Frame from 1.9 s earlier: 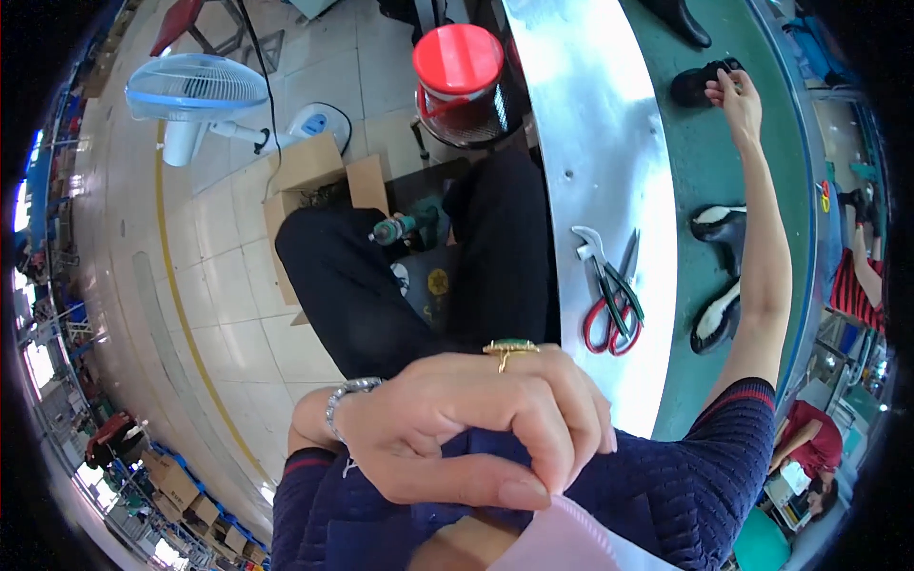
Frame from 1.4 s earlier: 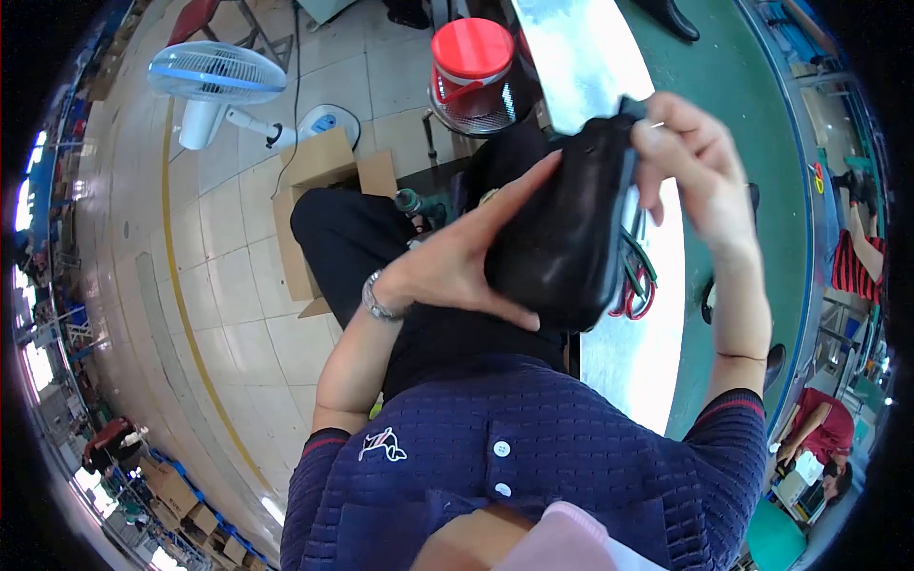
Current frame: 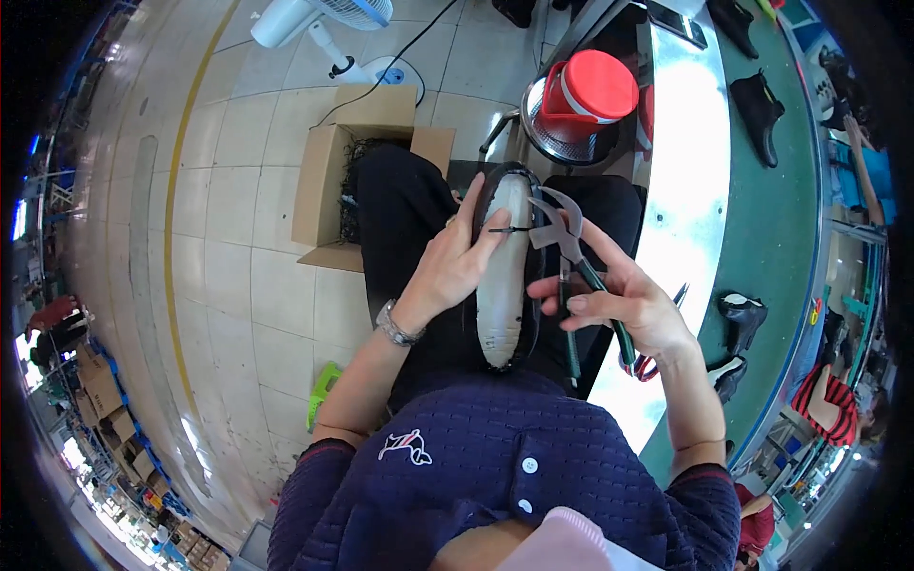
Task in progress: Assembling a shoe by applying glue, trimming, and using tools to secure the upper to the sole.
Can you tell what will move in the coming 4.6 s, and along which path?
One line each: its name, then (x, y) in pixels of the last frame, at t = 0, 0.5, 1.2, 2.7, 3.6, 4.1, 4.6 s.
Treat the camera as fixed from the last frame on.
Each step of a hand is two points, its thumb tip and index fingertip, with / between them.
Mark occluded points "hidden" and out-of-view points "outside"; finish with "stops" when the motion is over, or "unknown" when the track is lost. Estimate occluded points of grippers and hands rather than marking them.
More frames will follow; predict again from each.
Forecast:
green-handled lasting pliers: (576, 268) (558, 241) (577, 183) (534, 195) (661, 266) stops
red-handled scissors: (647, 353) (647, 353) (647, 353) (647, 353) (657, 332) (657, 339) (572, 347)
left hand: (505, 220)/(477, 178) (495, 193)/(499, 166) (479, 216)/(507, 182) (462, 269)/(488, 261) outside (450, 338)/(448, 282) (496, 219)/(488, 219)
right hand: (577, 292)/(571, 218) (548, 256)/(550, 189) (580, 229)/(585, 127) (543, 223)/(551, 150) (657, 358)/(668, 355) (643, 359)/(654, 356) (619, 403)/(553, 366)

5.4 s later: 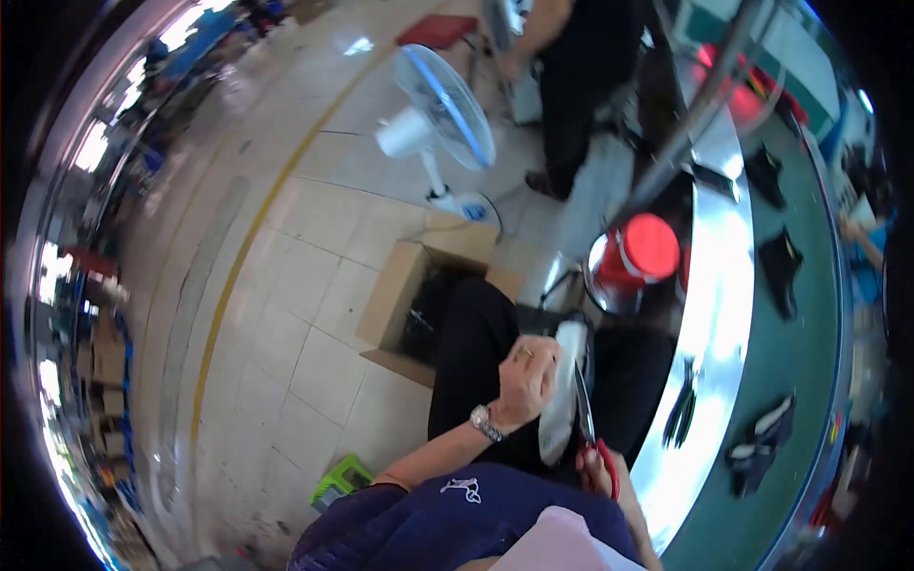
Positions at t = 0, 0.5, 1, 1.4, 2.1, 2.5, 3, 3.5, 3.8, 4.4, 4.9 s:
black ankle boot with white insole: (566, 388) (566, 388) (558, 397) (630, 344) (640, 336) (644, 349) (637, 346) (630, 339) (625, 340) (612, 336) (625, 330)
green-handled lasting pliers: (683, 404) (683, 404) (683, 404) (683, 386) (696, 375) (679, 375) (712, 336) (699, 333) (691, 331) (669, 327) (647, 333)
red-handled scissors: (593, 438) (684, 395) (719, 346) stops
left hand: (549, 353)/(553, 357) (429, 264)/(422, 258) (560, 353)/(568, 314) (648, 333)/(647, 308) (638, 317)/(627, 289) (612, 370)/(635, 315) (618, 364)/(637, 327) (619, 361)/(633, 323) (620, 361)/(635, 324) (621, 359)/(634, 327) (599, 347)/(617, 314)
right hand: (583, 450)/(578, 469) (680, 401)/(693, 393) (713, 368)/(723, 356) (671, 394)/(697, 383) (665, 378)/(671, 335) (644, 390)/(659, 348) (665, 362)/(678, 322) (665, 352)/(681, 316) (664, 353)/(684, 311) (655, 359)/(673, 313) (643, 360)/(658, 309)

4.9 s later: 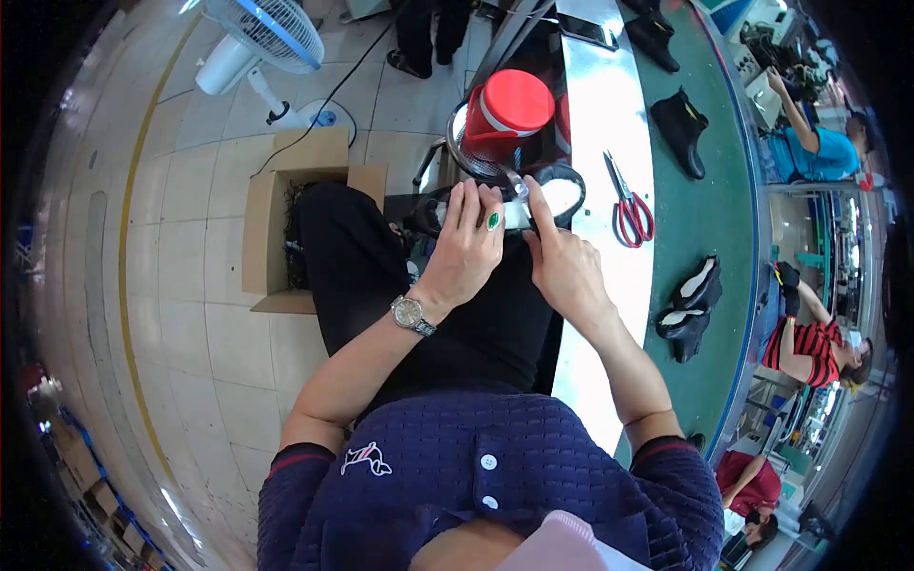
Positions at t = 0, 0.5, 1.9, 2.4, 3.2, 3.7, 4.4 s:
black ankle boot with white insole: (500, 206) (498, 201) (487, 245) (431, 269) (442, 268) (435, 270) (441, 264)
green-handled lasting pliers: (526, 204) (526, 186) (544, 207) (459, 282) (478, 279) (457, 213) (445, 260)
left hand: (479, 229)/(490, 188) (486, 228)/(490, 194) (451, 276)/(408, 189) (394, 280)/(392, 272) (423, 247)/(429, 221) (429, 249)/(426, 217) (437, 291)/(424, 228)
right hand: (535, 234)/(540, 174) (526, 226)/(533, 162) (543, 241)/(547, 197) (476, 307)/(445, 259) (507, 301)/(456, 259) (463, 243)/(417, 195) (470, 287)/(422, 235)

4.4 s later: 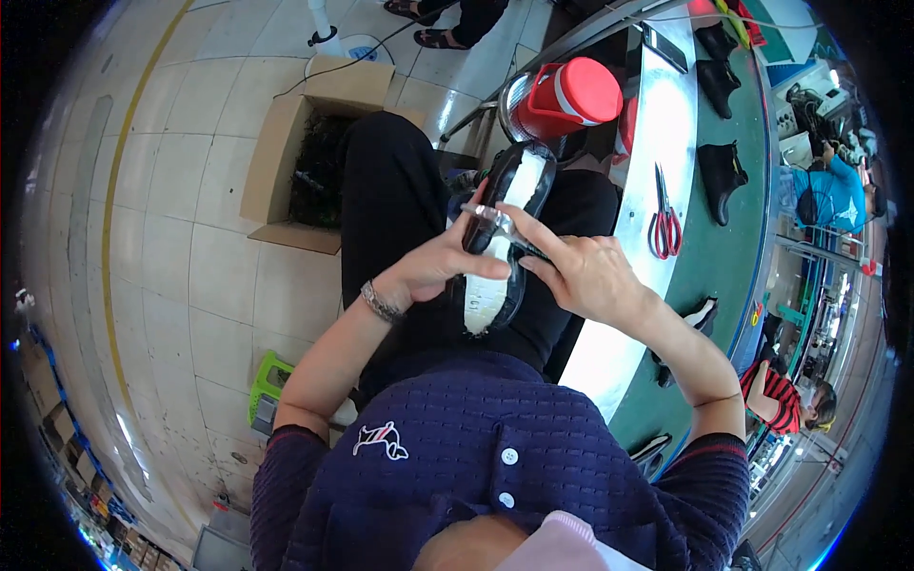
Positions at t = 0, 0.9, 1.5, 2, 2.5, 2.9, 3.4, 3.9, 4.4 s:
black ankle boot with white insole: (504, 238) (507, 237) (499, 238) (503, 238) (491, 245) (500, 244) (489, 266) (500, 295) (497, 286)
green-handled lasting pliers: (516, 237) (514, 281) (494, 264) (489, 289) (518, 201) (606, 210) (545, 330) (540, 355) (543, 348)
left hand: (503, 267)/(487, 196) (482, 256)/(470, 208) (469, 277)/(467, 220) (494, 321)/(467, 229) (500, 304)/(480, 219) (525, 264)/(501, 196) (475, 334)/(477, 216) (528, 279)/(510, 256) (526, 267)/(508, 257)
right hand: (539, 271)/(511, 207) (560, 292)/(506, 251) (538, 281)/(486, 230) (529, 306)/(471, 270) (541, 244)/(519, 176) (589, 234)/(599, 188) (534, 327)/(521, 324) (524, 337)/(525, 372) (514, 329)/(545, 369)

